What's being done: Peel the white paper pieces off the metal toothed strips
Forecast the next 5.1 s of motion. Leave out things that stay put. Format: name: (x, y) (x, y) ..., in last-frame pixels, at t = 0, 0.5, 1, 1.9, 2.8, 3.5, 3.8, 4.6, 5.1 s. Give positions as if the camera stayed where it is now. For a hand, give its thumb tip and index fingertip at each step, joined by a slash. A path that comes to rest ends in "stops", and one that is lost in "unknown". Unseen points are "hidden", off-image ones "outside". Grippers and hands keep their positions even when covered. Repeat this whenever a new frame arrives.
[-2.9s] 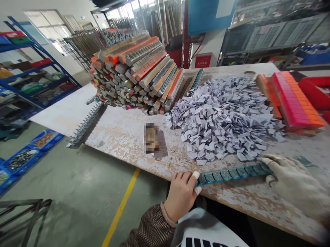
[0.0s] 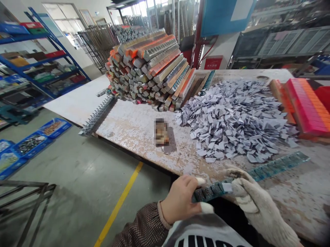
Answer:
teal metal toothed strip: (256, 175) (268, 169) (273, 167) (268, 165) (270, 166) (270, 164) (271, 163) (275, 164) (276, 166)
small white paper piece: (227, 187) (239, 179) (235, 180) (219, 179) hidden hidden hidden hidden hidden
left hand: (215, 212)/(204, 189) (215, 194)/(210, 179) (224, 194)/(216, 177) (215, 188)/(215, 177) (220, 191)/(214, 180) (219, 187)/(215, 175) (215, 184)/(213, 177) (218, 182)/(216, 171) (222, 160)/(224, 159)
right hand: (235, 185)/(230, 178) (249, 180)/(241, 175) (239, 185)/(242, 187) (223, 176)/(220, 177) (223, 180)/(227, 183) (247, 181)/(244, 183) (222, 175)/(220, 174) (243, 176)/(244, 179) (253, 186)/(254, 185)

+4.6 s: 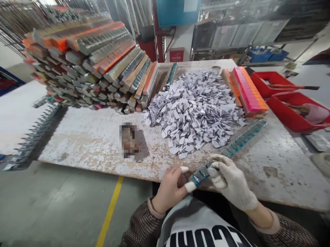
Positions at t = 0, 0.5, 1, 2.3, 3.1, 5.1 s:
small white paper piece: hidden hidden (190, 157) (201, 172) hidden hidden
left hand: (191, 181)/(188, 170) (193, 156)/(195, 153) (189, 157)/(185, 153) (199, 187)/(193, 175) (177, 153)/(180, 147) (211, 179)/(205, 181)
right hand: (210, 169)/(211, 171) (219, 175)/(220, 173) (204, 167)/(205, 162) (199, 179)/(202, 174) (215, 171)/(217, 174) unknown

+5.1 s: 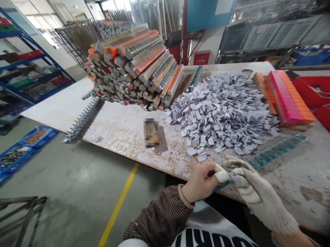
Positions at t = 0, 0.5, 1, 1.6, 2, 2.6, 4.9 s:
small white paper piece: (231, 176) (231, 176) (228, 175) (225, 176) (231, 171) (227, 165) hidden
left hand: (233, 177)/(225, 180) (217, 188)/(210, 172) (216, 193)/(212, 178) (214, 193)/(211, 179) (217, 195)/(212, 179) (200, 159)/(202, 157) (229, 182)/(214, 187)

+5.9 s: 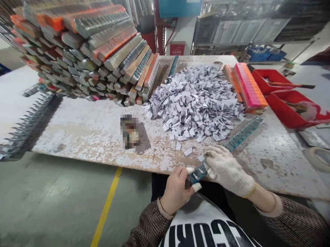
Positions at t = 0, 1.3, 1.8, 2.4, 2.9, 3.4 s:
small white paper piece: hidden (214, 185) (215, 188) (216, 166) (206, 165) hidden
left hand: (198, 185)/(193, 172) (223, 197)/(200, 199) (217, 193)/(201, 198) (208, 193)/(194, 175) (195, 185)/(191, 175) (195, 184)/(189, 173)

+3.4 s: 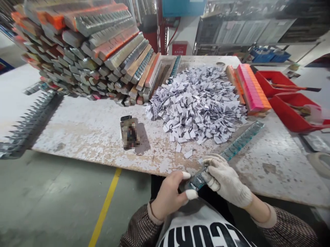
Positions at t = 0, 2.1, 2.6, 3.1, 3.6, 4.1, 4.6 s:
small white paper piece: hidden (214, 178) (218, 180) (213, 175) (208, 171) hidden hidden
left hand: (194, 187)/(189, 176) (219, 189)/(200, 191) (213, 184)/(201, 187) (211, 190)/(199, 184) (195, 196)/(192, 181) (196, 196)/(193, 181) (196, 163)/(194, 159)

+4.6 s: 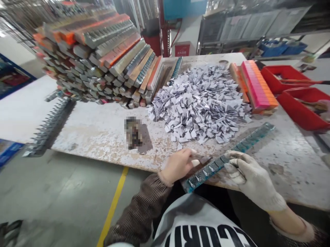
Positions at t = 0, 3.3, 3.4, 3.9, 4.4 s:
small white paper piece: hidden hidden hidden (227, 165) (218, 166)
left hand: (197, 163)/(195, 158) (225, 193)/(207, 193) (224, 190)/(205, 191) (213, 194)/(202, 167) (199, 188)/(200, 174)

